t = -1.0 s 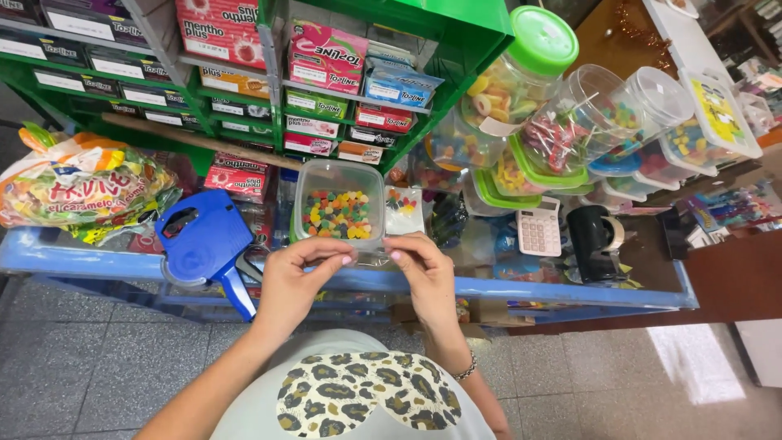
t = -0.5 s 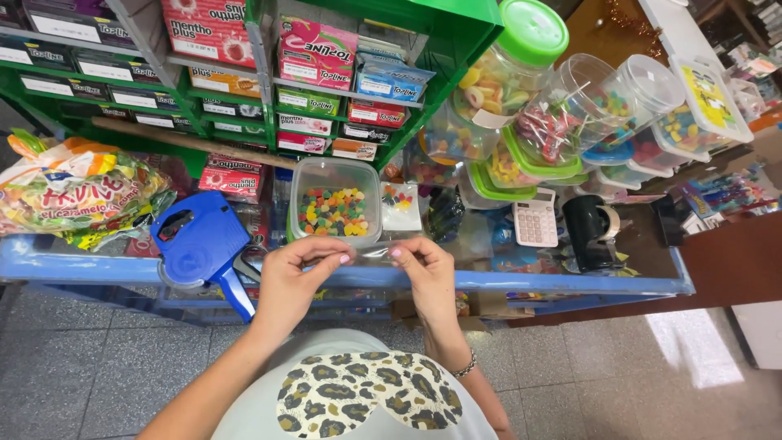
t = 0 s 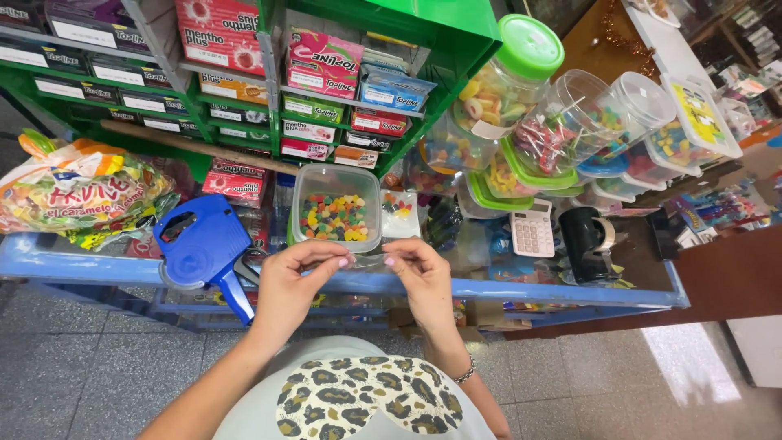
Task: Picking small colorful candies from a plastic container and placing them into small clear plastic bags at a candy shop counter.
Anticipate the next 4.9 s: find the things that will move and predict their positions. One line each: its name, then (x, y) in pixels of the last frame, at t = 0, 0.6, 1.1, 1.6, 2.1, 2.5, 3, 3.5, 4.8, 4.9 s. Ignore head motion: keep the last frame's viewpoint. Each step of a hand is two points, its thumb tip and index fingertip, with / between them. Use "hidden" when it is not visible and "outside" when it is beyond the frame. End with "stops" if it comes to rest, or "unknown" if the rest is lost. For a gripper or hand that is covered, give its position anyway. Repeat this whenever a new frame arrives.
small empty clear plastic bag: (368, 262) (361, 260) (361, 259) (364, 263) (354, 249) (350, 265) (341, 245) (348, 255) (358, 269) (360, 278)
left hand: (347, 260)/(350, 248) (339, 262)/(341, 250) (338, 264)/(343, 253) (344, 265)/(343, 256) (335, 263)/(334, 256) (328, 265)/(328, 258) (315, 256)/(314, 249) (331, 244)/(334, 243) (365, 255)/(365, 245) (372, 263)/(372, 254)
right hand: (382, 254)/(385, 243) (385, 248)/(382, 244) (383, 250)/(381, 243) (383, 249)/(384, 252) (372, 250)/(375, 231) (369, 246)/(368, 248) (360, 240)/(357, 238) (379, 236)/(373, 240) (373, 264)/(376, 207) (365, 259)/(367, 224)

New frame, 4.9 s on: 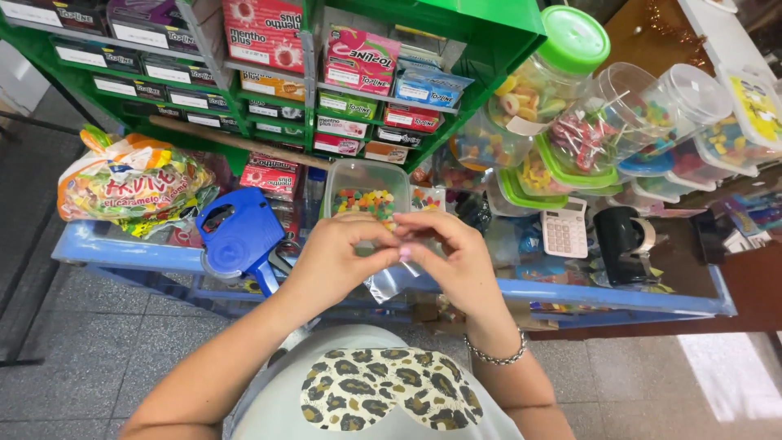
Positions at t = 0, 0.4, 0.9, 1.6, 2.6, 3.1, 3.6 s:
small empty clear plastic bag: (393, 270) (397, 246) (396, 244) (396, 250) (386, 243) (398, 242) (393, 232)
left hand: (405, 256)/(405, 247) (390, 240)/(393, 234) (386, 241)/(389, 235) (381, 243)/(386, 236) (375, 237)/(365, 209) (389, 239)/(390, 235) (389, 238)/(392, 232)
right hand: (399, 251)/(401, 217) (414, 235)/(413, 225) (410, 228)/(409, 222) (412, 229)/(413, 236) (404, 244)/(409, 241) (393, 250)/(410, 234) (399, 246)/(399, 245)

